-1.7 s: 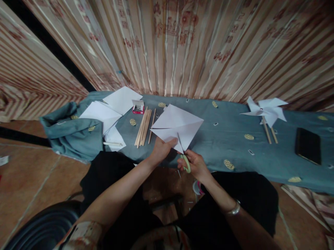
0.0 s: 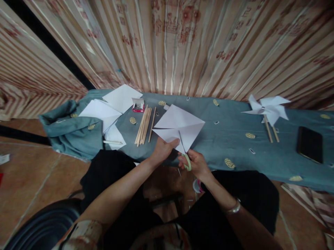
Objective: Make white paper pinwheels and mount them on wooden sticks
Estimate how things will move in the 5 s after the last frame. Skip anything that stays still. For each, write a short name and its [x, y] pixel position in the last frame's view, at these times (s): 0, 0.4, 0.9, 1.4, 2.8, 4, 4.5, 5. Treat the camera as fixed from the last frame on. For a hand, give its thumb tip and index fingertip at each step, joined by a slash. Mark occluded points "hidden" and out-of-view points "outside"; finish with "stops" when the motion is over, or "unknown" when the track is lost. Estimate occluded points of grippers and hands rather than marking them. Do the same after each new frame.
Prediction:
white paper square with diagonal slits: [178, 128] [178, 128] [165, 117] [186, 137] [172, 123] [170, 120] stops
scissors with light green handles: [185, 155] [185, 155] [201, 160] [220, 136] [196, 145] [186, 158] stops
left hand: [180, 140]/[178, 137] [179, 139]/[178, 137] [168, 128]/[164, 119] [177, 148]/[177, 140] [165, 125]/[167, 123] [163, 123]/[165, 120] stops
right hand: [177, 158]/[178, 156] [177, 158]/[178, 156] [197, 162]/[193, 162] [215, 137]/[209, 135] [192, 146]/[187, 147] [180, 161]/[179, 163] [180, 162]/[179, 164] [178, 164]/[180, 163]

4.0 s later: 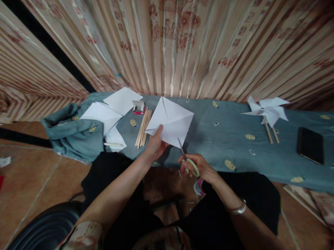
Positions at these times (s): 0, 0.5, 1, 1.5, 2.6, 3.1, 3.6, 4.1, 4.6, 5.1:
white paper square with diagonal slits: [170, 122] [170, 122] [169, 122] [173, 125] [176, 127] [178, 129] [179, 130] [178, 130] [170, 122] [182, 140]
scissors with light green handles: [186, 160] [186, 160] [185, 160] [185, 158] [186, 157] [186, 157] [187, 156] [187, 157] [190, 161] [225, 139]
left hand: [163, 125]/[165, 122] [164, 125]/[164, 121] [162, 125]/[165, 122] [166, 129]/[168, 126] [168, 130]/[171, 128] [171, 132]/[174, 131] [173, 132]/[174, 132] [172, 132]/[174, 131] [162, 126]/[165, 122] [176, 136]/[176, 133]
right hand: [180, 162]/[179, 165] [180, 163]/[180, 166] [178, 166]/[180, 165] [179, 162]/[179, 163] [177, 163]/[179, 161] [178, 161]/[178, 162] [178, 160]/[178, 162] [178, 160]/[180, 163] [184, 167]/[181, 163] [211, 140]/[214, 134]

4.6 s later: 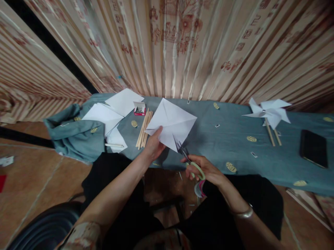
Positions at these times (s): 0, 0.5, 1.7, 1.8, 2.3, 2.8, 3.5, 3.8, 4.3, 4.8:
white paper square with diagonal slits: [171, 124] [183, 142] [185, 139] [183, 139] [168, 121] [169, 122] stops
scissors with light green handles: [190, 162] [226, 140] [207, 142] [204, 143] [191, 156] [183, 165] [183, 163] stops
left hand: [163, 128]/[166, 124] [177, 137]/[177, 135] [188, 149]/[188, 143] [188, 149]/[185, 143] [172, 131]/[168, 127] [174, 132]/[170, 130] [175, 134]/[173, 132] [175, 134]/[172, 132] [174, 134]/[172, 131] [173, 135]/[169, 128]
right hand: [184, 169]/[182, 165] [212, 142]/[215, 136] [196, 144]/[198, 140] [194, 144]/[197, 142] [186, 157]/[183, 155] [176, 167]/[174, 167] [176, 165]/[176, 168] [176, 165]/[176, 168] stops

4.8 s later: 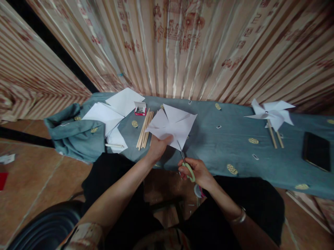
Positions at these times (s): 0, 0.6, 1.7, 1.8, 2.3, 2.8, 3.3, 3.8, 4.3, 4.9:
white paper square with diagonal slits: [172, 125] [176, 128] [179, 133] [179, 133] [180, 133] [179, 134] [169, 127] [188, 142] [186, 143] [182, 144]
scissors with light green handles: [185, 163] [187, 162] [188, 161] [188, 161] [189, 161] [189, 161] [193, 167] [225, 147] [219, 139] [220, 139]
left hand: [174, 136]/[170, 128] [178, 140]/[173, 133] [181, 144]/[178, 138] [181, 144]/[178, 138] [182, 145]/[178, 139] [182, 146]/[178, 139] [172, 136]/[167, 125] [185, 151]/[182, 144] [172, 144]/[171, 128] [181, 155]/[183, 144]
right hand: [177, 167]/[179, 169] [176, 167]/[181, 167] [178, 163]/[179, 165] [178, 163]/[179, 164] [179, 163]/[179, 165] [179, 163]/[179, 165] [185, 172]/[188, 169] [223, 151]/[228, 145] [218, 142]/[222, 137] [185, 125]/[190, 118]

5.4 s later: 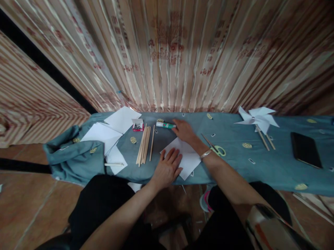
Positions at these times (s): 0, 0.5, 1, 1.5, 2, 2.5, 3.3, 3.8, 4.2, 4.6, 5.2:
green and white glue stick: [166, 126] [167, 126] [167, 126] [166, 127] [173, 130] [181, 144] [198, 142] [197, 144] [192, 147] [189, 150] [191, 150]
small white glue stick cap: [159, 124] [160, 124] [160, 124] [159, 125] [165, 128] [170, 147] [162, 144] [158, 145] stops
left hand: [182, 169]/[182, 157] [182, 168]/[182, 156] [182, 168]/[182, 157] [182, 169]/[182, 154] [169, 155]/[168, 141] [171, 151]/[172, 143] [163, 147]/[166, 136] [186, 171]/[189, 160] stops
right hand: [174, 130]/[172, 124] [182, 151]/[178, 142] [185, 144]/[183, 136] [170, 131]/[170, 122] [178, 134]/[176, 130] [187, 146]/[186, 142] [196, 141]/[195, 143] [194, 145]/[195, 143] [189, 148]/[190, 146] [186, 154]/[186, 148] [189, 153]/[188, 148]

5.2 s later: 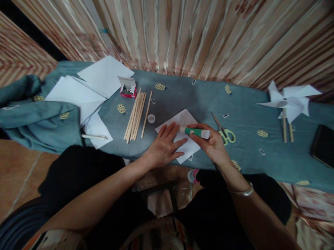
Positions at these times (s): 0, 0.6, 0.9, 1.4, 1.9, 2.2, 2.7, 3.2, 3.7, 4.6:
green and white glue stick: [195, 132] [197, 131] [200, 128] [198, 130] [199, 130] [197, 128] [196, 131] [192, 136] [191, 140] [200, 127]
right hand: [191, 135]/[192, 128] [190, 134]/[191, 129] [195, 128]/[195, 126] [191, 132]/[193, 131] [194, 129]/[194, 131] [191, 128]/[191, 129] [189, 133]/[190, 128] [188, 141]/[184, 132] [188, 145]/[182, 137] [193, 127]/[196, 132]

